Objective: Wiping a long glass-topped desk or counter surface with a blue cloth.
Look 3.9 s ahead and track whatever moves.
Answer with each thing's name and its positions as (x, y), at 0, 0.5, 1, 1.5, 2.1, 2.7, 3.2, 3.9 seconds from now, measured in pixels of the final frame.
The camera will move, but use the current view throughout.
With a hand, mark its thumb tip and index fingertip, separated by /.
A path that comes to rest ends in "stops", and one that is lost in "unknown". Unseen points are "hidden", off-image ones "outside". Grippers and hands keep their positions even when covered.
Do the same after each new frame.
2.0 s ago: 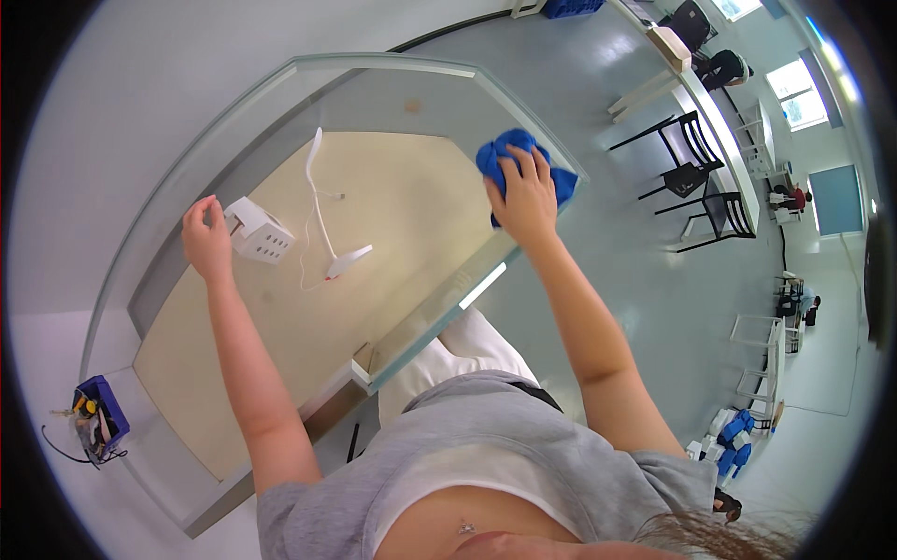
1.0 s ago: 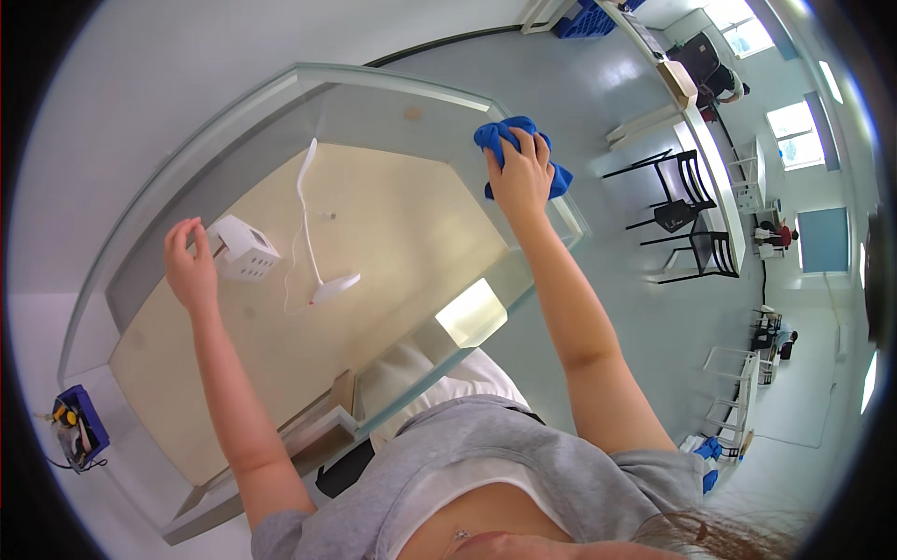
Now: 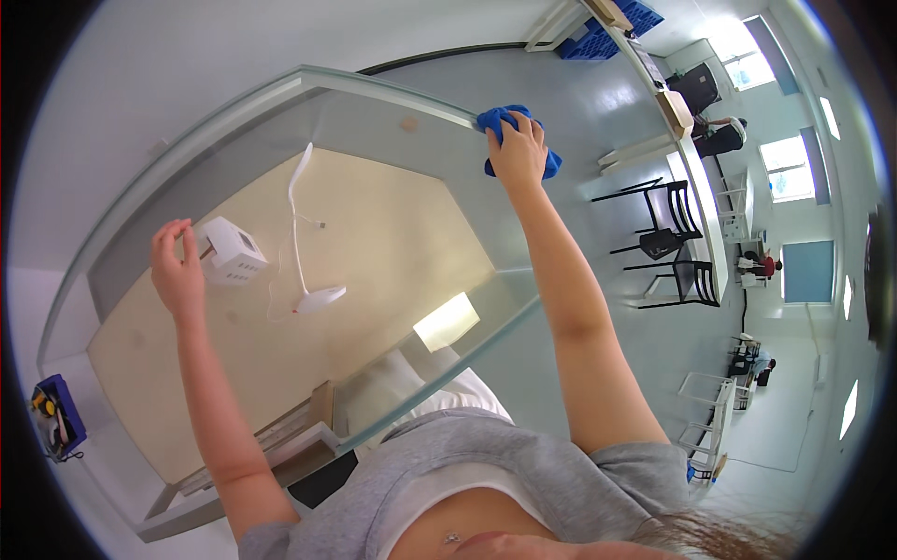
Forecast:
blue cloth: (517, 140) (542, 192) (527, 172) (427, 279) (487, 204) (562, 227) (435, 284) (403, 302)
right hand: (490, 136)/(499, 127) (520, 189)/(530, 174) (504, 174)/(513, 160) (397, 318)/(398, 286) (452, 210)/(462, 190) (541, 231)/(553, 215) (440, 316)/(420, 295) (418, 334)/(387, 317)

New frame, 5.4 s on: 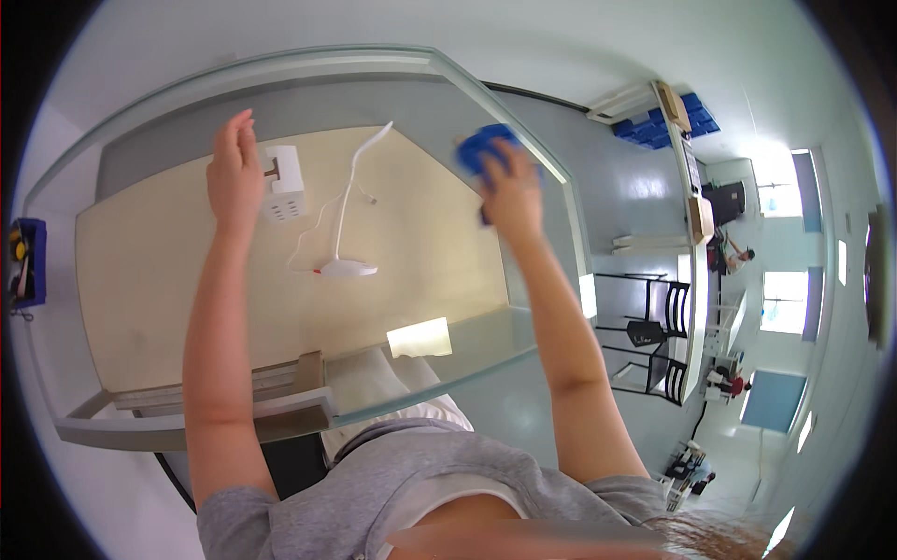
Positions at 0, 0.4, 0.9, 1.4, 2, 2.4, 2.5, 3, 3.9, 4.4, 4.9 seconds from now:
blue cloth: (493, 161) (386, 91) (434, 60) (420, 46) (484, 101) (307, 260) (319, 311) (427, 277) (341, 364) (477, 307) (581, 286)
left hand: (244, 127)/(248, 113) (251, 131)/(253, 117) (266, 130)/(264, 116) (265, 129)/(257, 114) (258, 123)/(254, 111) (258, 120)/(259, 111) (261, 117)/(263, 108) (268, 115)/(267, 112) (263, 117)/(255, 105) stops
right hand: (482, 181)/(478, 158) (362, 108)/(363, 85) (393, 58)/(404, 44) (392, 54)/(402, 40) (459, 111)/(465, 93) (309, 303)/(292, 280) (334, 349)/(309, 336) (414, 315)/(410, 289) (356, 397)/(326, 388) (445, 348)/(457, 317) (559, 289)/(570, 271)

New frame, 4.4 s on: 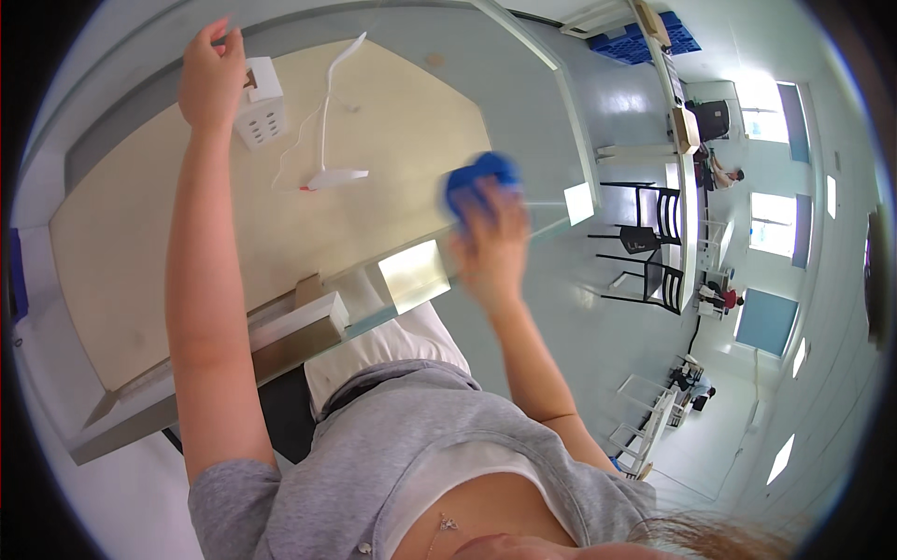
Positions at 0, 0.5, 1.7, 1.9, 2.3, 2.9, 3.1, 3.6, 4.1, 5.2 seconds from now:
blue cloth: (482, 190) (583, 171) (512, 103) (507, 90) (405, 164) (341, 133) (464, 128) (417, 16) outside (312, 125)
left hand: (235, 30)/(224, 23) (233, 33)/(223, 27) (241, 35)/(232, 28) (246, 30)/(235, 24) (232, 28)/(225, 32) (221, 24)/(228, 32) (226, 23)/(233, 33) (240, 21)/(242, 33) (250, 23)/(246, 33) (212, 24)/(214, 27)
right hand: (453, 239)/(463, 203) (561, 176)/(569, 158) (472, 123)/(485, 88) (474, 85)/(494, 57) (411, 209)/(385, 168) (341, 169)/(307, 126) (469, 159)/(447, 122) (399, 26)/outside outside (328, 166)/(287, 144)

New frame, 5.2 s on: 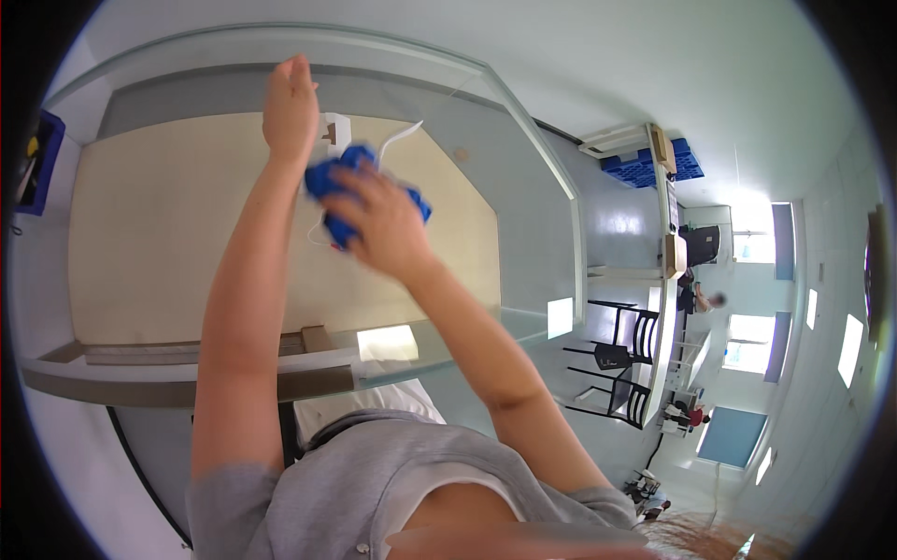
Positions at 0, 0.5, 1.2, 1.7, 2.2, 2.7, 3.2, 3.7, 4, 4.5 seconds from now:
blue cloth: (360, 193) (559, 262) (551, 234) (552, 234) (456, 207) (355, 143) (224, 313) (315, 198) (332, 300) (292, 296)
left hand: (305, 60)/(302, 62) (333, 99)/(316, 67) (366, 289)/(342, 258) (342, 305)/(325, 285) (77, 318)/(52, 325) (85, 311)/(62, 309) (87, 315)/(64, 311) (81, 309)/(59, 307) stops
right hand: (363, 233)/(335, 202) (551, 271)/(557, 249) (539, 229)/(552, 209) (540, 228)/(551, 208) (437, 218)/(434, 190) (348, 165)/(333, 129) (264, 337)/(211, 339) (321, 229)/(291, 195) (352, 331)/(311, 309) (310, 330)/(269, 301)

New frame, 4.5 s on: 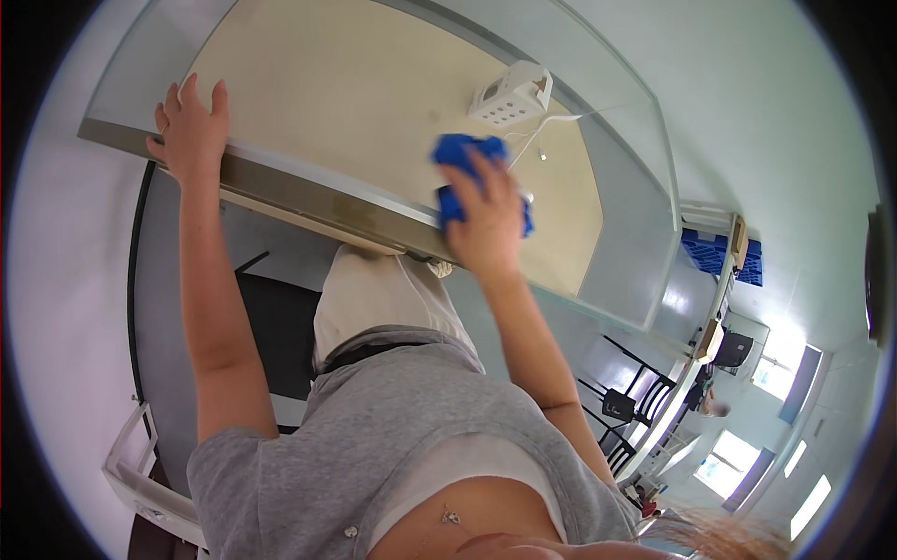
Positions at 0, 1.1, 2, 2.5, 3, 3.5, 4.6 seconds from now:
blue cloth: (475, 179) (504, 234) (637, 149) (330, 117) outside (545, 27) outside
left hand: (219, 86)/(188, 75) (215, 88)/(182, 76) (203, 113)/(196, 89) (208, 116)/(199, 91) (212, 117)/(200, 88) (217, 119)/(200, 89) (230, 116)/(214, 86)
right hand: (466, 216)/(457, 170) (487, 268)/(473, 247) (629, 135)/(641, 126) (343, 131)/(310, 113) outside (526, 28)/(523, 6) outside

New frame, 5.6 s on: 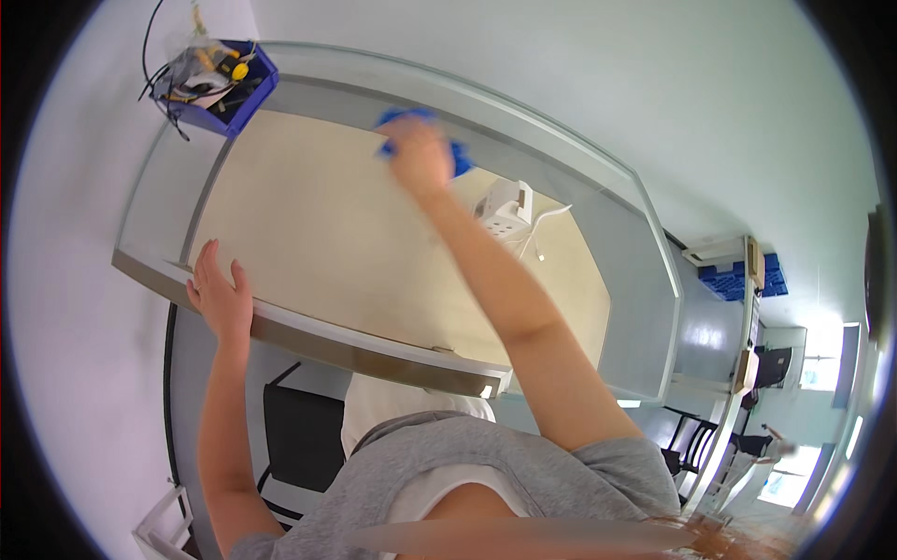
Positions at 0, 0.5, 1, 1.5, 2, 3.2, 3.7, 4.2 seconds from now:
blue cloth: (422, 141) (613, 201) (364, 244) (578, 153) (348, 178) (360, 289) (632, 324) (530, 326)
left hand: (232, 263)/(216, 239) (237, 259)/(211, 236) (232, 256)/(206, 237) (232, 263)/(207, 242) (219, 260)/(202, 241) (217, 246)/(200, 227) (219, 239)/(202, 221) (217, 236)/(201, 219)
right hand: (405, 154)/(393, 136) (596, 196)/(603, 176) (364, 261)/(340, 246) (560, 141)/(567, 124) (343, 196)/(321, 177) (358, 320)/(332, 302) (619, 318)/(631, 299) (512, 348)/(511, 318)

